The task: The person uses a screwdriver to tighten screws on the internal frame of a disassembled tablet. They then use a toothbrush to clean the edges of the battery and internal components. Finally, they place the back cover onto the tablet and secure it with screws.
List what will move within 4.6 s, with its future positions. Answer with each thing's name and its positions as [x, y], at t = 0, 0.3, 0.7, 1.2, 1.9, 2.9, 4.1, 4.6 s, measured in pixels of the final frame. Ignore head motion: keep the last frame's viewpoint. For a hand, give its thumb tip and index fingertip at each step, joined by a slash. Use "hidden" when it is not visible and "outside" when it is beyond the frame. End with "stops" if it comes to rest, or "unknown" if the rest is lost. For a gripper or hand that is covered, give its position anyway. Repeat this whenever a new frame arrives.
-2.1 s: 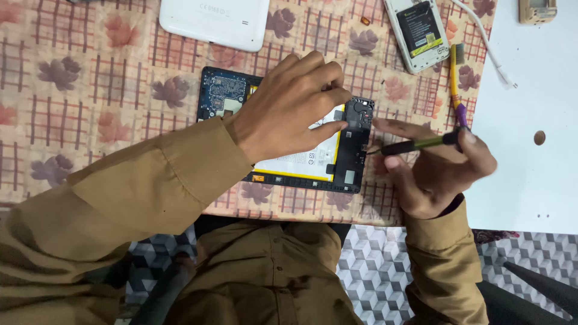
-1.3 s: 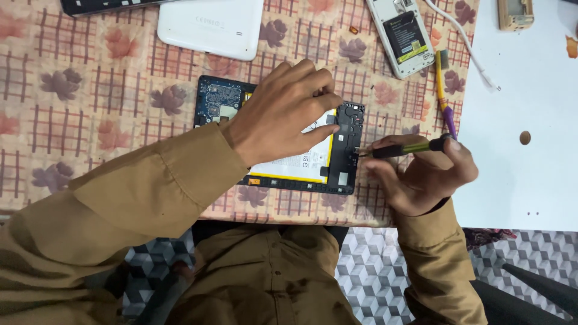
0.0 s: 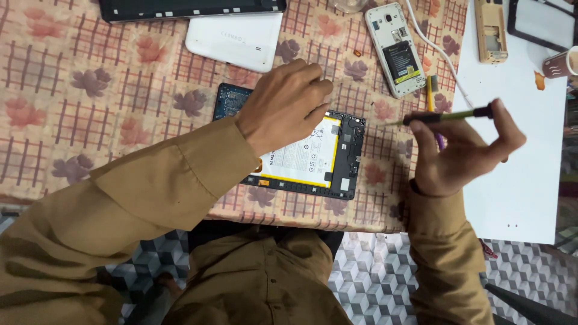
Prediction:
green and black precision screwdriver: [441, 116] [429, 101] [446, 122] [444, 120] [444, 123] [413, 132] stops
left hand: [317, 101]/[318, 91] [318, 97]/[315, 93] [320, 97]/[317, 87] [322, 98]/[318, 89] [348, 134]/[342, 118] [345, 139]/[341, 124] [342, 140]/[340, 132] [342, 138]/[341, 131]
right hand: [417, 116]/[488, 99] [408, 106]/[474, 95] [432, 122]/[495, 109] [428, 121]/[486, 108] [424, 124]/[498, 113] [390, 138]/[435, 124] [395, 134]/[463, 122] [386, 135]/[440, 117]

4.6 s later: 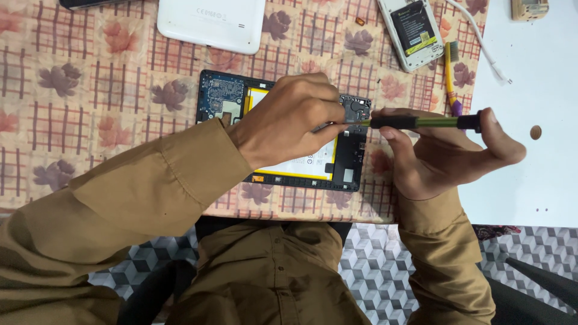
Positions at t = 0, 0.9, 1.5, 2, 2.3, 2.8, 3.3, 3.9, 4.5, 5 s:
green and black precision screwdriver: [419, 122] [421, 121] [440, 116] [426, 122] [419, 122] [408, 128] [404, 123] [405, 131] [402, 127] [406, 125]
left hand: [342, 129]/[340, 121] [324, 107]/[325, 90] stops
right hand: [393, 124]/[458, 104] [408, 120]/[486, 104] [419, 117]/[504, 103] [409, 123]/[491, 105] [399, 128]/[471, 106] [384, 133]/[447, 117] [372, 138]/[445, 121] [373, 137]/[449, 126] [369, 138]/[443, 127] [381, 126]/[445, 114]

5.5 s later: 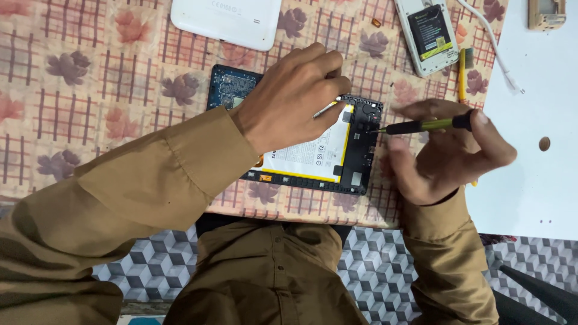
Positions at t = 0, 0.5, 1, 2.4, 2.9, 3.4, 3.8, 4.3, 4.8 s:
right hand: [394, 137]/[465, 122] [386, 139]/[465, 131] [396, 128]/[483, 129] [393, 126]/[482, 120] [391, 133]/[467, 121] [398, 127]/[472, 116] [400, 127]/[476, 113] [404, 127]/[486, 122] [395, 129]/[482, 120]

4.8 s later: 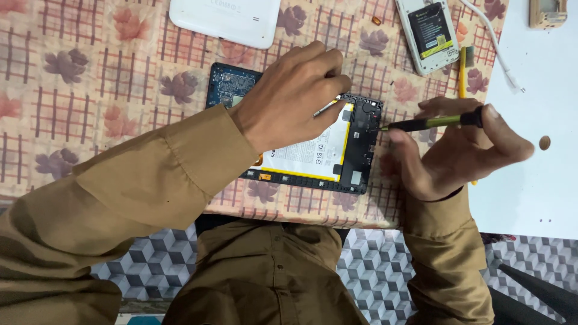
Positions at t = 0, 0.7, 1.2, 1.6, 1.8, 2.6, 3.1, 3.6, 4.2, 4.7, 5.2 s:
right hand: [394, 127]/[481, 118] [423, 120]/[487, 113] [394, 126]/[473, 103] [393, 127]/[474, 109] [396, 127]/[474, 108] [397, 123]/[470, 108] [401, 121]/[480, 105] [397, 124]/[482, 111] [397, 120]/[481, 104] stops

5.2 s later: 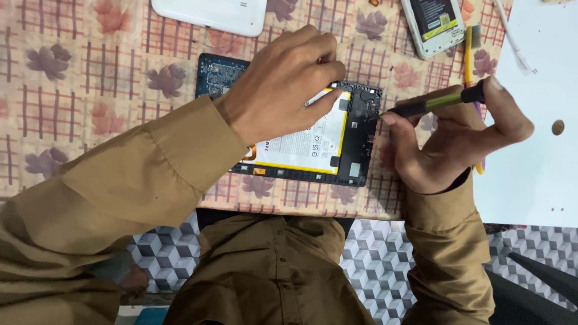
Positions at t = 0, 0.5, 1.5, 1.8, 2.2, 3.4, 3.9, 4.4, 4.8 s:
green and black precision screwdriver: [428, 105] [433, 107] [474, 100] [483, 113] [471, 113] [478, 114] [465, 108] [460, 115] [454, 119]
left hand: [337, 96]/[331, 79] [332, 95]/[325, 80] [331, 95]/[326, 78] [329, 94]/[325, 78] [329, 93]/[326, 78] [331, 95]/[332, 77] [348, 135]/[363, 107] [350, 138]/[356, 119] [354, 137]/[350, 125]
right hand: [391, 110]/[485, 88] [404, 111]/[501, 94] [441, 101]/[547, 90] [452, 108]/[556, 109] [441, 110]/[542, 109] [447, 109]/[556, 108] [432, 114]/[543, 100] [428, 118]/[544, 107] [421, 120]/[539, 109]

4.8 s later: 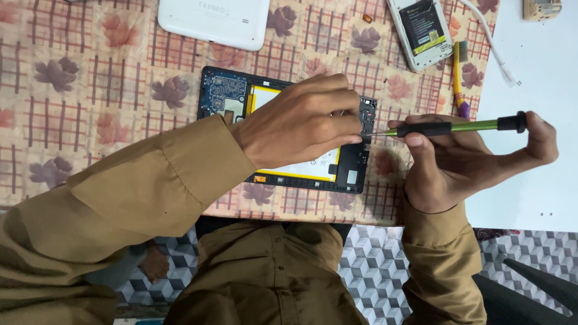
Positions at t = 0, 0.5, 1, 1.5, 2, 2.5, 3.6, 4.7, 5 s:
green and black precision screwdriver: [449, 128] [450, 129] [449, 132] [437, 132] [438, 132] [443, 130] [439, 135] [423, 137] [425, 142]
left hand: [354, 146]/[351, 135] [353, 143]/[350, 134] [351, 141]/[350, 133] [348, 142]/[345, 136] [347, 144]/[342, 136] [354, 148]/[348, 130] [332, 114]/[331, 93] stops
right hand: [418, 130]/[528, 119] [421, 129]/[529, 118] [416, 129]/[513, 119] [407, 135]/[513, 120] [408, 134]/[511, 124] [411, 133]/[518, 123] [412, 134]/[494, 120] [388, 139]/[461, 137] [399, 136]/[469, 144]

